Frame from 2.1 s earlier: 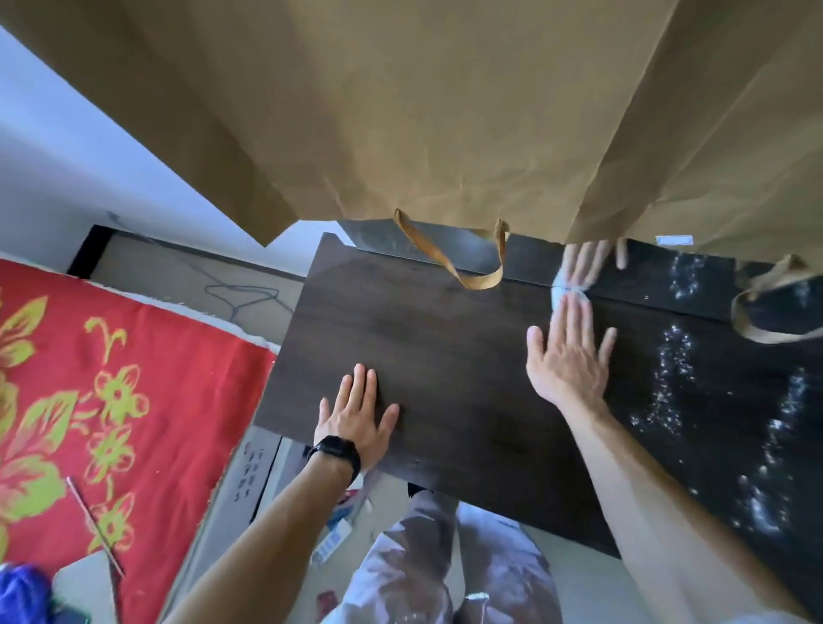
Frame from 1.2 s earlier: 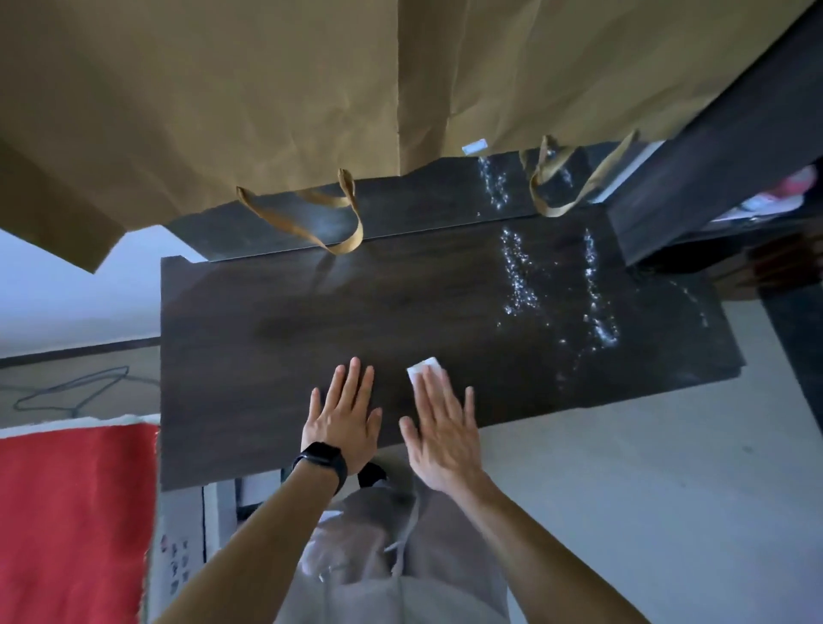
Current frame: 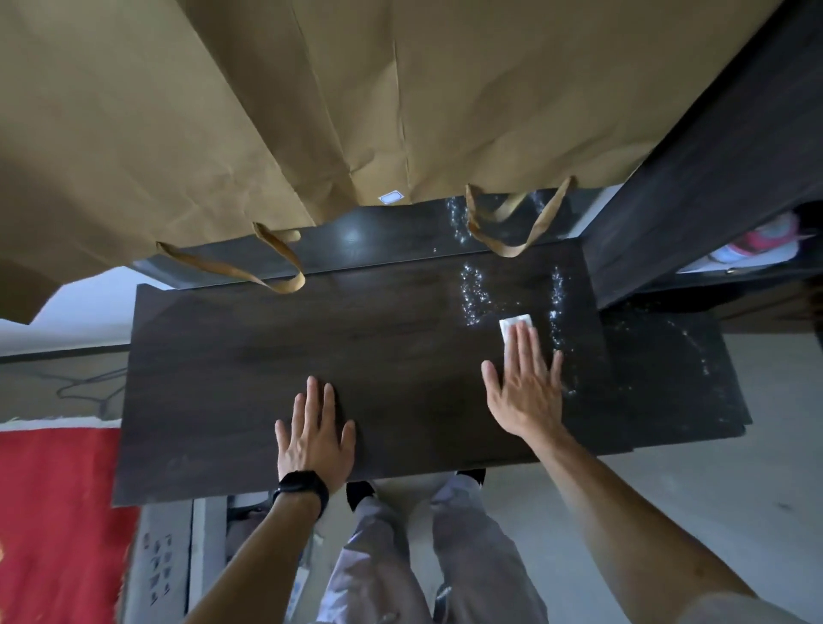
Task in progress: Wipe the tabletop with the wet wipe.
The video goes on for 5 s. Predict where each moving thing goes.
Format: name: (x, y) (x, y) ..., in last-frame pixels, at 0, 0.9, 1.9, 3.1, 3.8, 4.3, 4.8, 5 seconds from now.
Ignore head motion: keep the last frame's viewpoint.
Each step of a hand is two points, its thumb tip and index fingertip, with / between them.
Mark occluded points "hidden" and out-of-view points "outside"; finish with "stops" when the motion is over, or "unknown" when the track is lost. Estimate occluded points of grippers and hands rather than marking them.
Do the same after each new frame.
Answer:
white wet wipe: (517, 331) (527, 286) (544, 279) (540, 370) (536, 279) (555, 434) (476, 398) (479, 368)
left hand: (349, 418)/(323, 384) (366, 406)/(342, 372) (359, 401)/(347, 373) (467, 411)/(443, 373) (455, 418)/(438, 377) (444, 432)/(434, 386) (427, 429)/(425, 387) (421, 423)/(414, 378)
right hand: (491, 361)/(520, 329) (492, 309)/(526, 291) (526, 290)/(554, 274) (521, 382)/(548, 344) (527, 278)/(563, 252) (526, 436)/(578, 413) (445, 426)/(466, 389) (454, 393)/(473, 352)

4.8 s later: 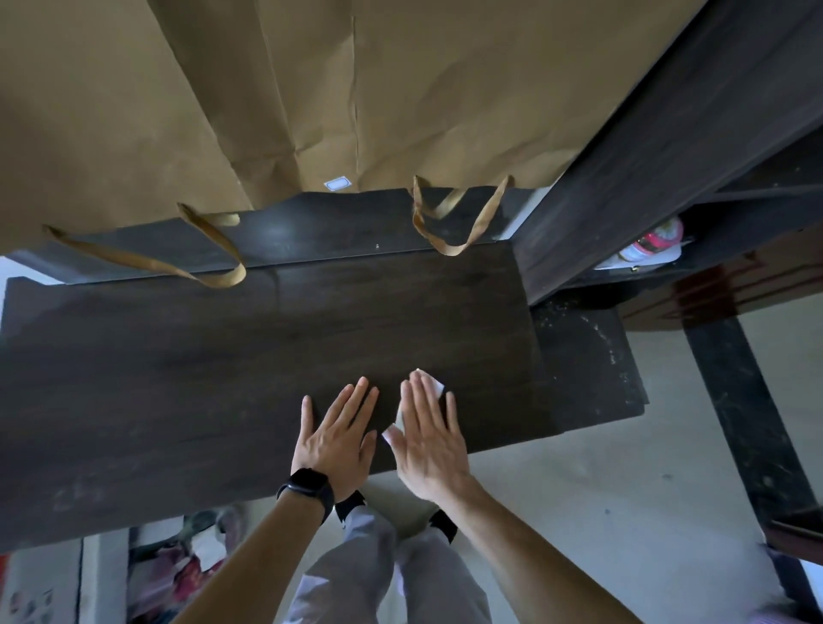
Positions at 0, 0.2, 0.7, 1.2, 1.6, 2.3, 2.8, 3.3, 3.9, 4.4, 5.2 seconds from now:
white wet wipe: (422, 392) (424, 362) (443, 379) (546, 408) (503, 303) (337, 411) (232, 403) outside (469, 412) (515, 421) (526, 320)
left hand: (373, 427)/(371, 384) (367, 421)/(359, 376) (386, 417)/(369, 365) (403, 421)/(374, 377) (340, 461)/(314, 418) (227, 528)/(196, 488) (123, 546)/(70, 524) outside (277, 488)/(261, 443) (419, 493)/(407, 445) (447, 406)/(442, 370)
right hand: (392, 423)/(412, 384) (401, 388)/(418, 347) (415, 406)/(434, 366) (517, 418)/(542, 396) (481, 335)/(501, 300) (323, 462)/(321, 413) (214, 444)/(223, 381) outside (457, 452)/(467, 409) (495, 452)/(504, 411) (502, 337)/(523, 310)

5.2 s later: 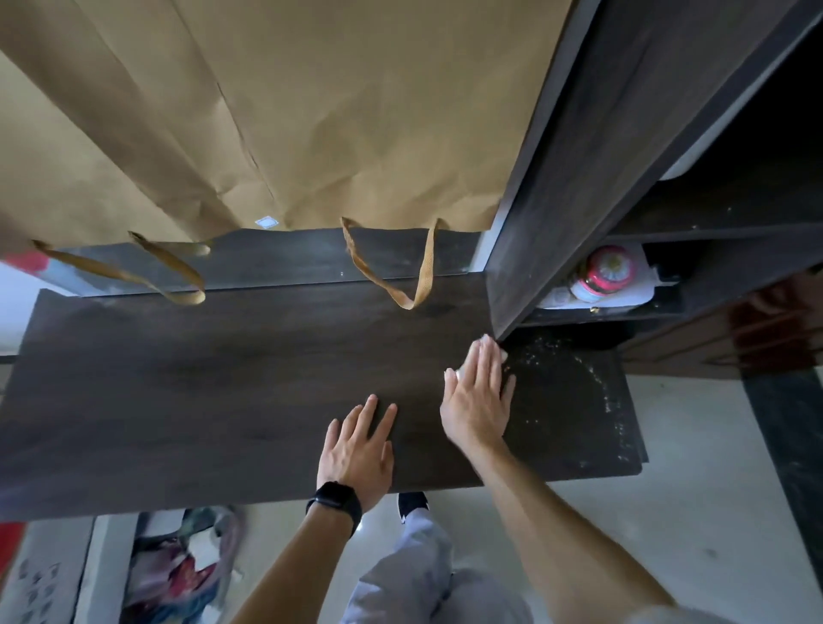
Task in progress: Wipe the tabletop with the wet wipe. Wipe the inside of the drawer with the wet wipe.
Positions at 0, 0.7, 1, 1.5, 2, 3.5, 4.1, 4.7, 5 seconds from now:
white wet wipe: (484, 356) (483, 428) (474, 395) (501, 404) (526, 414) (523, 468) (558, 463) (509, 416) (521, 388)
left hand: (387, 439)/(389, 401) (481, 386)/(483, 399) (481, 399)/(486, 384) (477, 284)/(479, 284) (527, 414)/(525, 412) (498, 448)/(487, 407) (499, 450)/(488, 406) (506, 452)/(499, 399) (505, 454)/(497, 398)
right hand: (455, 373)/(482, 346) (493, 394)/(489, 392) (497, 387)/(491, 384) (547, 444)/(540, 448) (527, 424)/(511, 427) (522, 463)/(515, 460) (579, 494)/(558, 461) (503, 449)/(496, 414) (510, 415)/(513, 384)

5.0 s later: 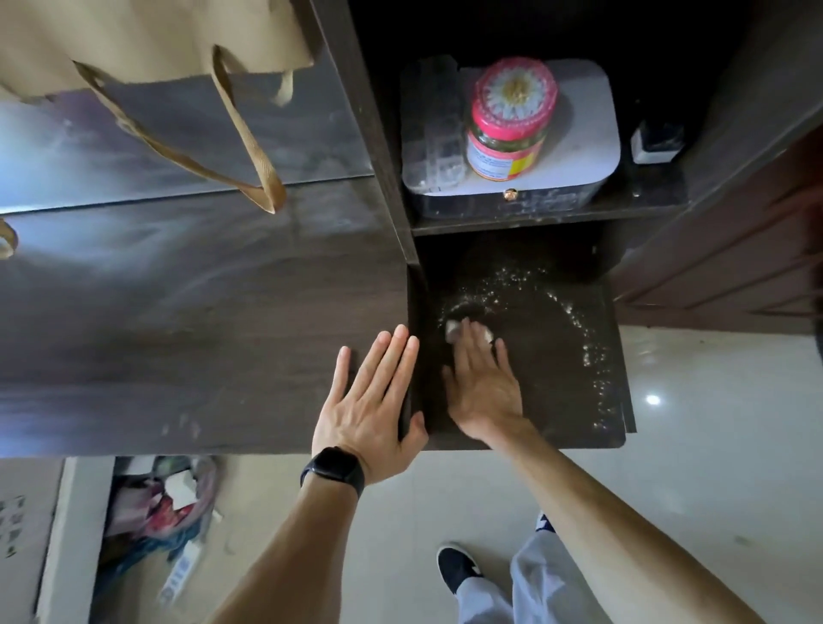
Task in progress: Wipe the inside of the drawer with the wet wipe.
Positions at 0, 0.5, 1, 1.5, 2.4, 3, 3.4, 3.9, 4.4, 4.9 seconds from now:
white wet wipe: (465, 332) (492, 321) (506, 258) (479, 339) (534, 250) (534, 255) (476, 303) (513, 264) (568, 292) (568, 318)
right hand: (447, 366)/(458, 326) (470, 351)/(489, 315) (483, 287)/(507, 256) (466, 376)/(477, 334) (501, 270)/(536, 247) (504, 281)/(537, 259) (477, 336)/(479, 296) (510, 290)/(521, 256) (562, 317)/(573, 284) (563, 344)/(573, 310)

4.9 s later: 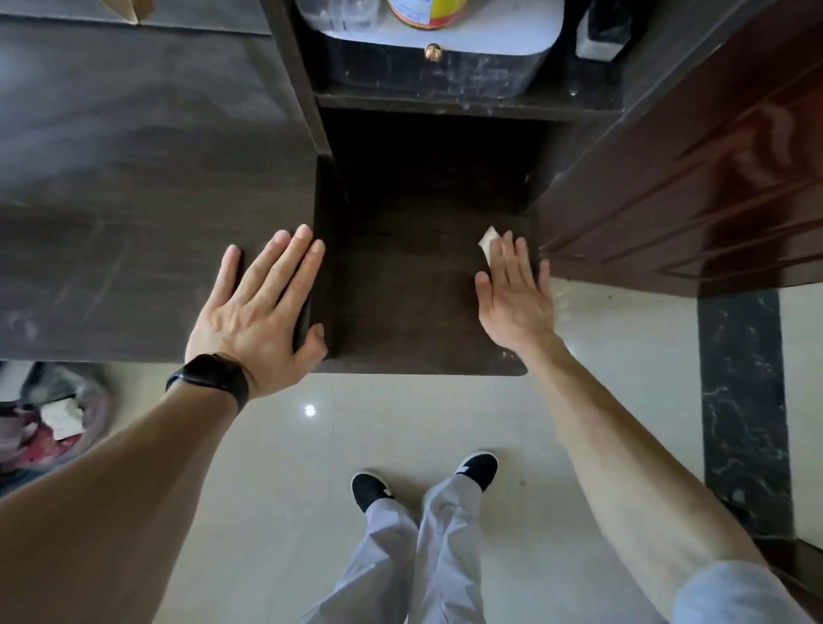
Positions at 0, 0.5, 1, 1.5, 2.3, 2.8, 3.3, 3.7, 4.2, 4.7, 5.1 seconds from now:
white wet wipe: (492, 246) (512, 234) (501, 331) (520, 248) (523, 222) (530, 229) (527, 249) (527, 242) (524, 303) (524, 327) (518, 330)
right hand: (483, 272)/(499, 239) (506, 265)/(519, 232) (490, 353)/(510, 317) (524, 255)/(526, 257) (526, 219)/(528, 217) (531, 240)/(529, 231) (531, 238)/(536, 241) (530, 258)/(530, 252) (528, 314)/(528, 317) (528, 344)/(524, 334) (529, 326)/(525, 322)

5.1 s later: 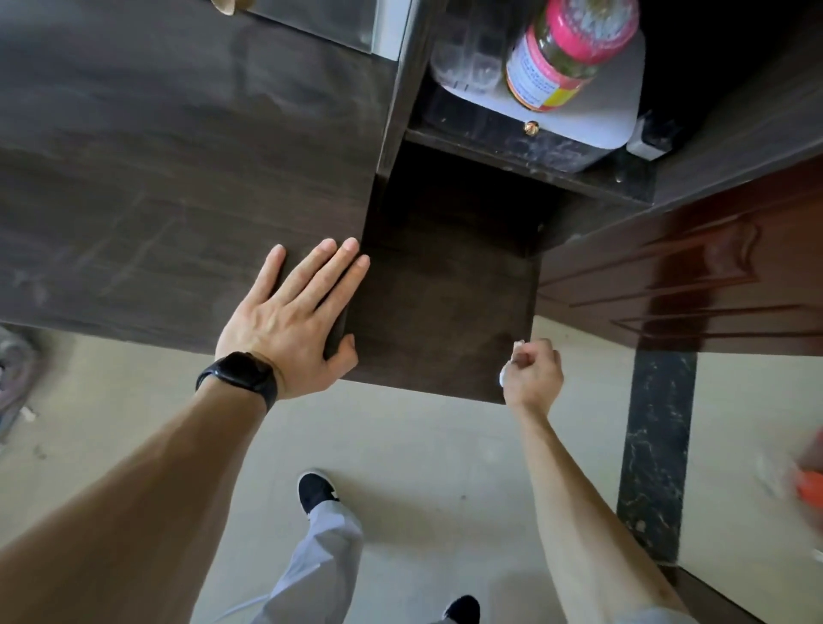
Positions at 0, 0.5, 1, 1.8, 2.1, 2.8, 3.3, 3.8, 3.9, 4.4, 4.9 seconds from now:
white wet wipe: (509, 363) (519, 352) (526, 306) (498, 409) (519, 423) (513, 380) (514, 385) (521, 329) (518, 354) (492, 351) (512, 372)
right hand: (518, 361)/(517, 357) (523, 365)/(519, 359) (529, 326)/(528, 319) (511, 387)/(508, 397) (525, 403)/(526, 409) (522, 356)/(521, 355) (519, 369)/(520, 366) (529, 300)/(530, 300) (523, 329)/(523, 328) (498, 347)/(493, 336) (458, 404)/(492, 372)

